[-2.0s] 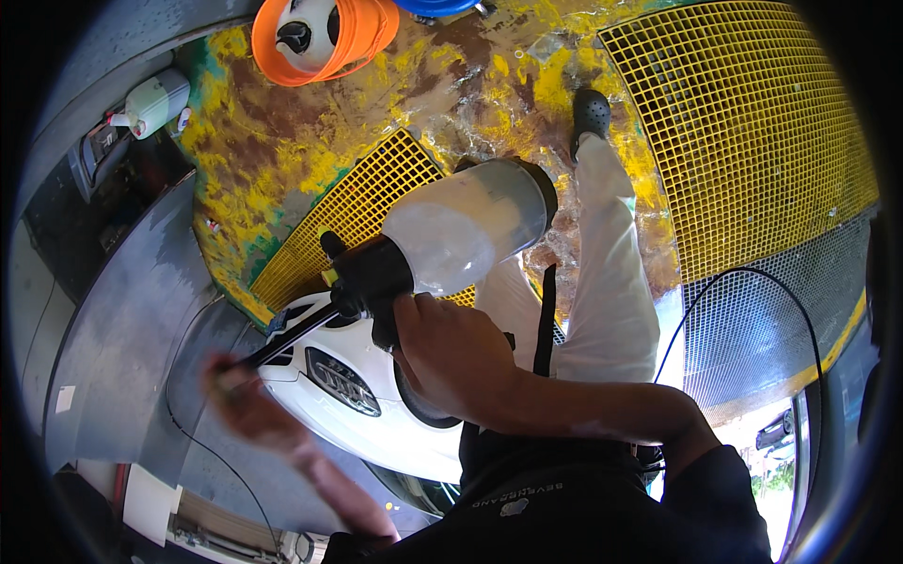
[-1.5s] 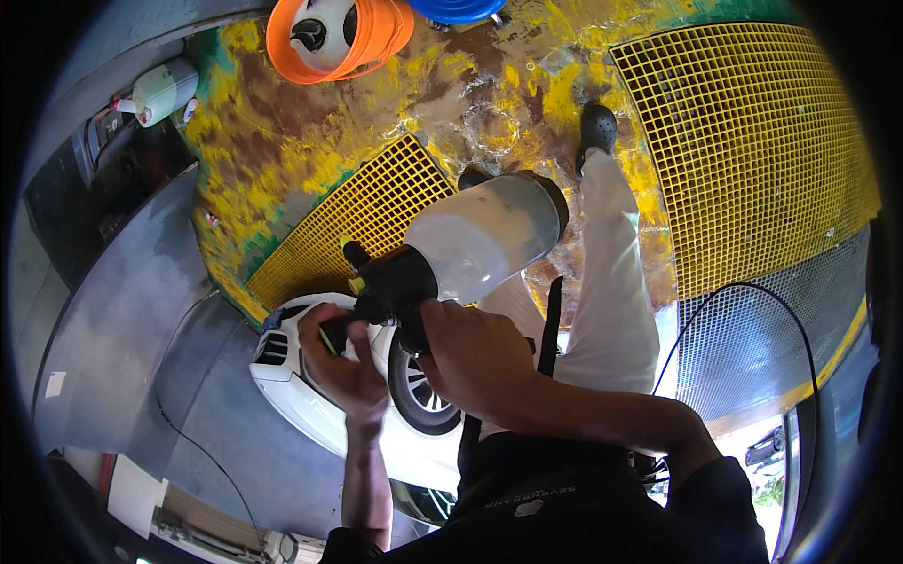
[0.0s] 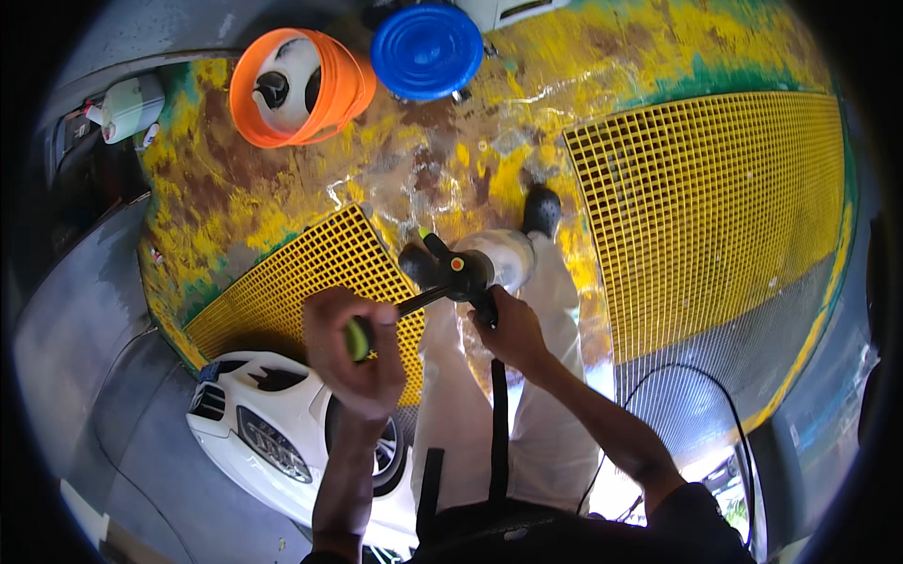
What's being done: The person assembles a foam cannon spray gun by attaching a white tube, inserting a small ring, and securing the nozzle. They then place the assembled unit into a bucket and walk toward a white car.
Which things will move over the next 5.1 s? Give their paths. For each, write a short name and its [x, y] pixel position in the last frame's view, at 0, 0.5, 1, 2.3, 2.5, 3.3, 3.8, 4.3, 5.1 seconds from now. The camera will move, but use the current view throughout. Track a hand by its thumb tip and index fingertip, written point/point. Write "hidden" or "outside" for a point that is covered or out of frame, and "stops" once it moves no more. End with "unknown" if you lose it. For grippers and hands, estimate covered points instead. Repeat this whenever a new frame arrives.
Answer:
pump foam sprayer bottle: [477, 268] [550, 149] [539, 91] [549, 89] [550, 88] [576, 140] [632, 129] outside outside
small clear plastic bag: [509, 141] [509, 141] [509, 141] [509, 141] [509, 141] [424, 195] [396, 265] [341, 226] [87, 324]
left hand: [396, 303]/[383, 305] [518, 284]/[504, 260] [499, 273]/[492, 267] [507, 153]/[497, 153] [506, 155]/[501, 158] [423, 229]/[419, 223] [393, 298]/[391, 296] [353, 269]/[354, 270] [213, 337]/[224, 329]
right hand: [474, 315]/[488, 309] [536, 175]/[546, 179] [546, 117]/[553, 118] [553, 106]/[558, 106] [552, 106]/[557, 106] [583, 156]/[587, 165] [639, 130]/[643, 145] outside outside

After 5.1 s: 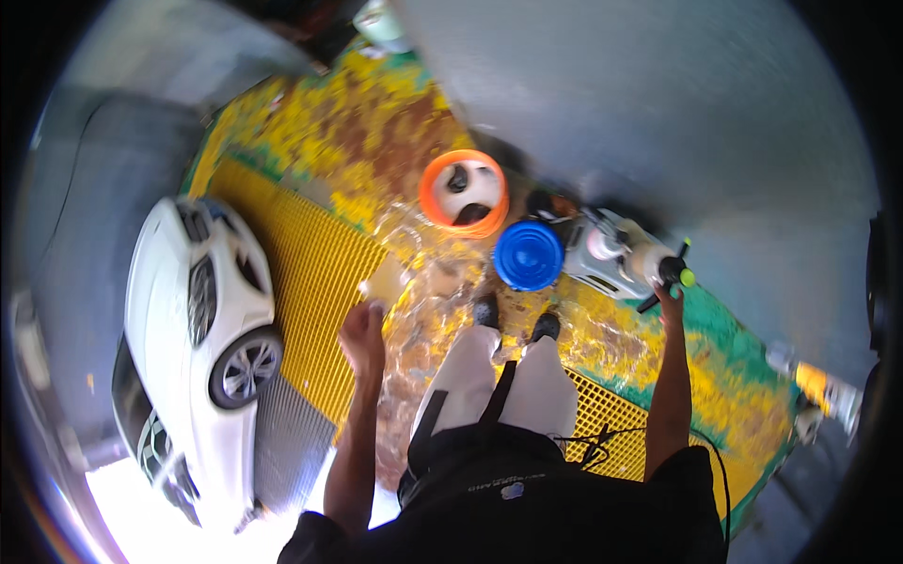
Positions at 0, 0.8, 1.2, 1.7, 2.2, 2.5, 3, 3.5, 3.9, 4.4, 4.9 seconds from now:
pump foam sprayer bottle: [657, 266] [637, 304] [637, 304] hidden hidden hidden hidden hidden hidden hidden hidden
small clear plastic bag: [385, 282] [308, 304] [210, 341] [163, 339] [144, 314] [146, 252] [184, 113] [238, 21] outside hidden hidden
small white ring: hidden [314, 332] [234, 367] [178, 356] hidden hidden hidden hidden hidden hidden hidden
left hand: [377, 307]/[375, 304] [312, 337]/[320, 321] [242, 362]/[242, 340] [182, 355]/[182, 335] [152, 333]/[156, 311] [148, 254]/[159, 249] [183, 118]/[185, 121] [228, 33]/[228, 32] outside outside [251, 2]/[253, 6]
right hand: [655, 286]/[671, 288] [422, 303]/[402, 241] [235, 383]/[217, 364] [176, 360]/[164, 354] [157, 327]/[149, 321] [157, 263]/[154, 256] [190, 111]/[192, 104] [239, 24]/[240, 15] outside unknown

